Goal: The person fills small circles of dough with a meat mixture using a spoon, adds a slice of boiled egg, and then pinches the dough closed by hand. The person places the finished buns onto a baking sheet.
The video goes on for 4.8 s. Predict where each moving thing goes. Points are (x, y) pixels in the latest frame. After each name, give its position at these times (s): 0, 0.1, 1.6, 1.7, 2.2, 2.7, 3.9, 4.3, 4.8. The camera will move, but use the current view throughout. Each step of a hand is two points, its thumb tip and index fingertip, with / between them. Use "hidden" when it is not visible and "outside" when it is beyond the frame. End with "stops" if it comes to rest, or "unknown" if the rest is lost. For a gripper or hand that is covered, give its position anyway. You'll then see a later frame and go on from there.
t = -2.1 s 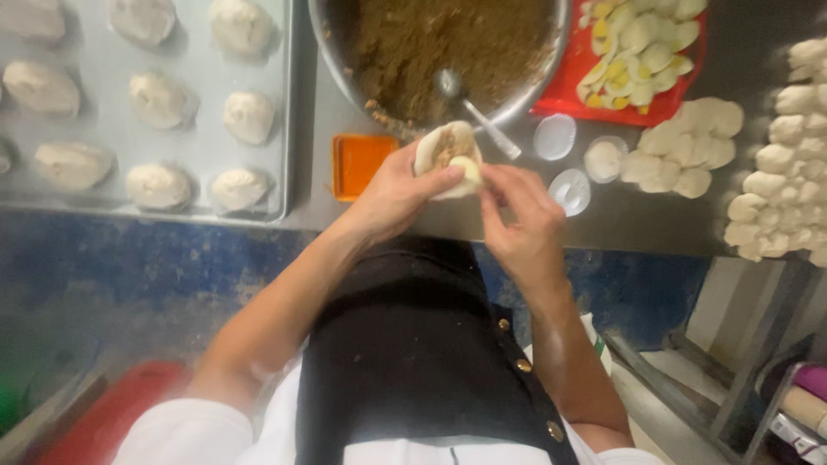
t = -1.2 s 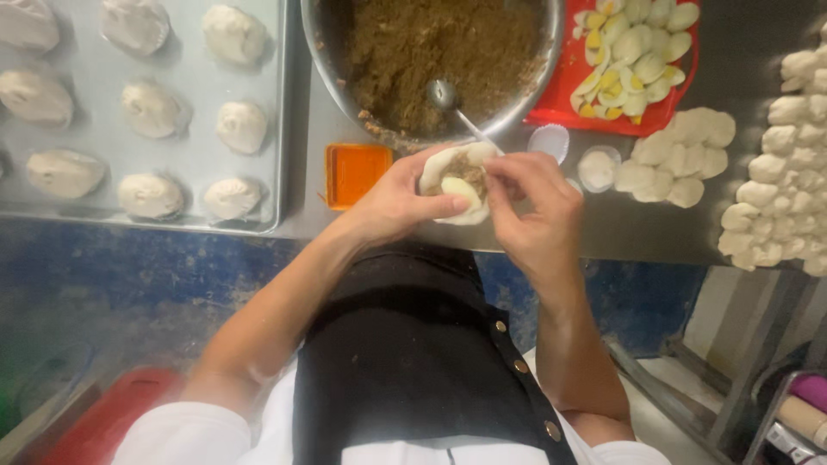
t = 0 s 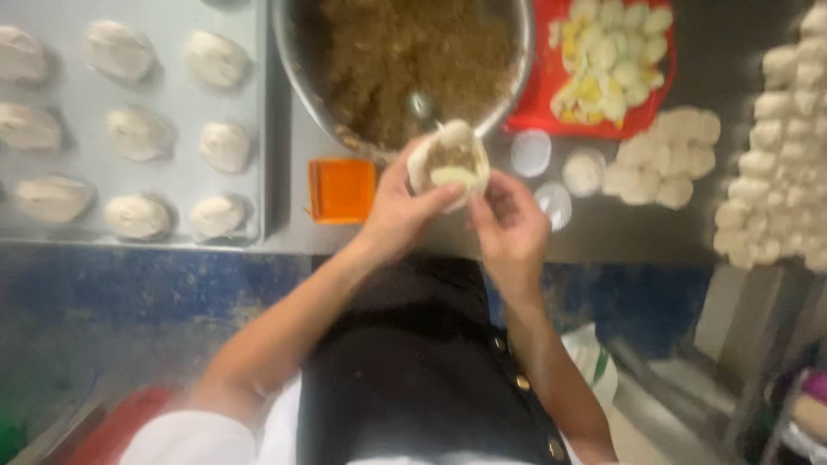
filled dough bun: (448, 163) (449, 156) (461, 204) (458, 209) (436, 229) (446, 187) (454, 190) (451, 204) (460, 210)
left hand: (454, 181)/(448, 125) (458, 188)/(449, 133) (458, 207)/(478, 179) (451, 208)/(478, 184) (448, 177)/(469, 203) (434, 170)/(454, 156) (418, 193)/(451, 160) (436, 191)/(462, 172) (446, 180)/(480, 174)
right hand: (476, 196)/(483, 174) (479, 186)/(489, 171) (478, 212)/(491, 188) (475, 220)/(477, 193) (452, 231)/(463, 221) (461, 207)/(480, 184) (473, 205)/(467, 185) (466, 213)/(467, 193) (461, 222)/(473, 196)

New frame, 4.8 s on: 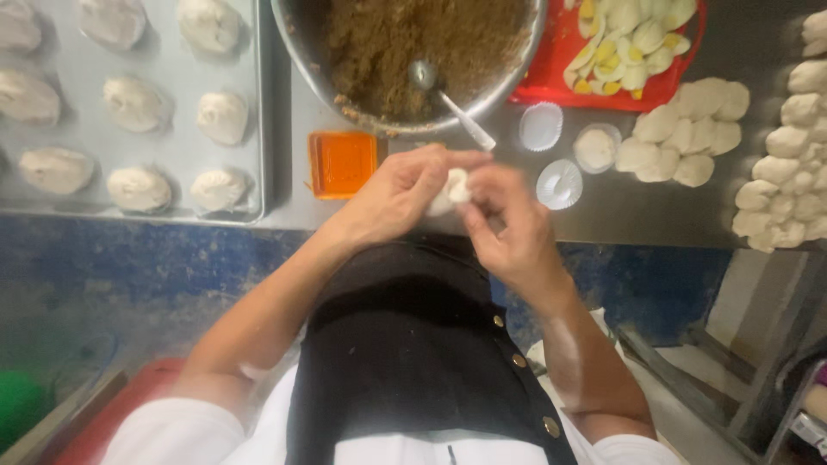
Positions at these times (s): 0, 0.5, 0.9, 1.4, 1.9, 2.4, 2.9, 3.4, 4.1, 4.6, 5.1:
filled dough bun: (450, 190) (452, 174) (456, 194) (489, 225) (516, 185) (566, 179) (624, 103) stops
round of dough: (693, 171) (693, 171) (693, 171) (693, 171) (693, 171) (693, 171) (645, 171) (591, 209) hidden hidden (546, 249)
white paper liner: (560, 183) (560, 183) (560, 183) (560, 183) (560, 183) (590, 186) (625, 103) stops
left hand: (446, 160)/(485, 154) (429, 143)/(468, 149) (446, 173)/(471, 173) (478, 181)/(490, 175) (473, 153)/(486, 165) (474, 130)/(479, 147) (471, 152)/(451, 124) (525, 134)/(551, 135) (493, 79)/(507, 100) (505, 85)/(494, 98) (452, 180)/(440, 182)
right hand: (464, 204)/(476, 177) (464, 187)/(469, 174) (466, 204)/(471, 195) (473, 243)/(487, 196) (502, 194)/(519, 172) (543, 199)/(572, 168) (640, 166)/(661, 159) (535, 202)/(528, 182) (620, 115)/(638, 73) (567, 218)/(571, 198) (600, 239)/(602, 225)

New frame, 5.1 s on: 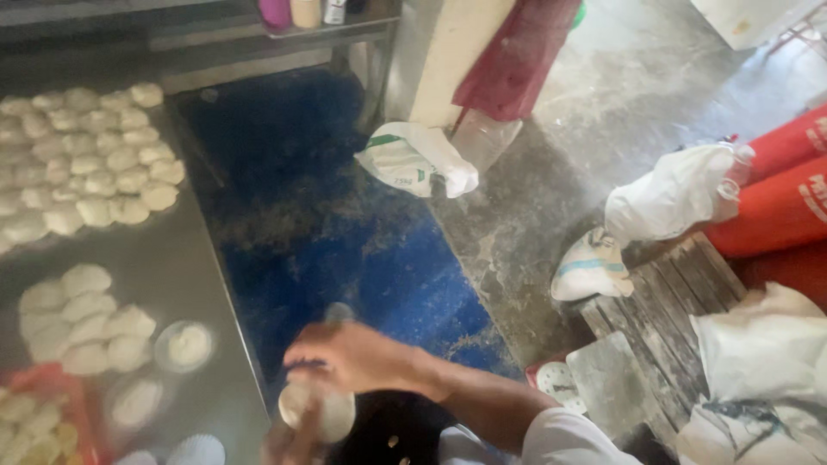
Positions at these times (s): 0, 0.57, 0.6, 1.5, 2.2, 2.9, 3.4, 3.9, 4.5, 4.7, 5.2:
round of dough: (318, 408) outside outside outside outside outside outside outside outside outside outside
metal spoon: outside outside outside outside outside outside outside outside outside outside (60, 454)
left hand: (305, 396)/(313, 394) outside outside outside outside outside outside outside outside outside outside
right hand: (295, 383)/(288, 367) (287, 373)/(283, 364) (282, 380)/(278, 372) (127, 448)/(129, 430) outside outside outside outside (147, 455)/(121, 455) (111, 431)/(86, 424) (203, 405)/(188, 408)

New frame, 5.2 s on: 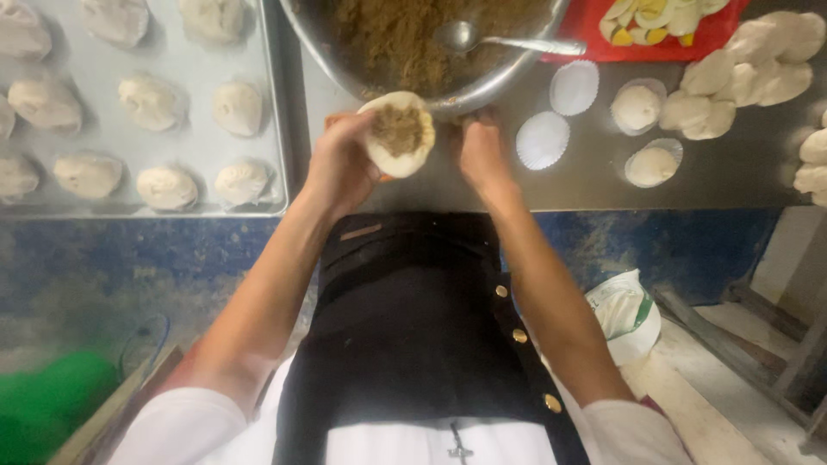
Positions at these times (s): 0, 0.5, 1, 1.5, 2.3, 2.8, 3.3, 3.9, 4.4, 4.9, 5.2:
round of dough: (398, 132) (400, 135) (416, 124) (416, 121) (405, 116) (394, 118) (427, 137) (433, 149) (428, 120) (455, 187) (424, 213)
boiled egg slice: (453, 134) (461, 149) (427, 130) (434, 111) (454, 177) (457, 177) (446, 133) (438, 146) (432, 109) (466, 188) (423, 216)
left hand: (370, 111)/(404, 104) (380, 116)/(407, 105) (403, 116)/(426, 95) (432, 137)/(432, 94) (407, 118)/(408, 81) (407, 121)/(400, 81) (430, 144)/(438, 105) (443, 162)/(447, 114) (445, 141)/(429, 78) (471, 212)/(455, 155) (432, 236)/(422, 185)
right hand: (456, 131)/(451, 114) (456, 152)/(466, 136) (427, 145)/(439, 128) (436, 130)/(453, 115) (511, 131)/(512, 124) (460, 174)/(469, 165) (452, 156)/(455, 136) (469, 166)/(476, 145) (476, 166)/(488, 147) (493, 208)/(497, 194) (467, 211)/(468, 195)

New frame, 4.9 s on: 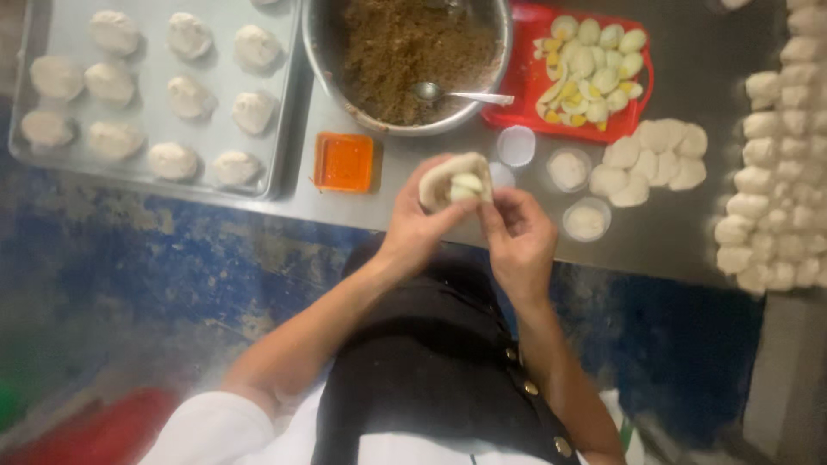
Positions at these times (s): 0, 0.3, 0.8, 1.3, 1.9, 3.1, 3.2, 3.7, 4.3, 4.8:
round of dough: (456, 185) (414, 220) (443, 231) (438, 190) (420, 165) (441, 187) (429, 187) (450, 174) (432, 179) (430, 202)
boiled egg slice: (465, 186) (430, 202) (458, 219) (464, 185) hidden hidden hidden hidden hidden hidden
left hand: (468, 202)/(458, 160) (435, 216)/(430, 178) (452, 233)/(459, 197) (459, 192)/(475, 170) (440, 180)/(465, 157) (422, 172)/(446, 140) (433, 181)/(441, 140) (432, 167)/(466, 170) (415, 154)/(453, 164) (436, 157)/(477, 176)
right hand: (485, 205)/(488, 196) (463, 211)/(465, 198) (483, 226)/(490, 210) (481, 196)/(489, 169) (452, 182)/(454, 160) (475, 179)/(471, 165) (470, 179)/(463, 161) (462, 202)/(472, 182) (452, 192)/(458, 177) (463, 200)/(469, 187)

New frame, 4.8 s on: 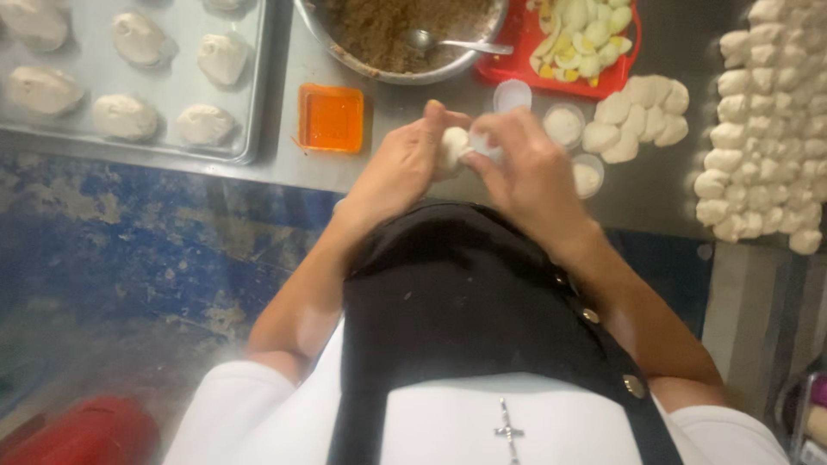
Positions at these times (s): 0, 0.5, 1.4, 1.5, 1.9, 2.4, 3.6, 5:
round of dough: (452, 149) (499, 145) (494, 131) (510, 131) (568, 136) stops
round of dough: (620, 147) (620, 147) (620, 147) (620, 147) (624, 131) (680, 145) (497, 78) (412, 34)
metal spoon: (457, 44) (457, 44) (457, 44) (457, 44) (457, 44) (457, 44) (457, 44) (478, 78)
white paper liner: (487, 141) (487, 141) (487, 141) (498, 136) (569, 137) stops
left hand: (440, 106)/(475, 130) (475, 116)/(488, 138) (459, 108)/(479, 124) (472, 112)/(477, 121) (685, 195)/(681, 201) (630, 117)/(631, 138) (483, 48)/(494, 63) (382, 45)/(405, 43)
right hand: (468, 154)/(474, 139) (496, 171)/(506, 136) (474, 156)/(494, 129) (487, 157)/(518, 130) (576, 154)/(601, 139) (674, 164)/(669, 153) (509, 125)/(514, 114) (513, 87)/(501, 84)

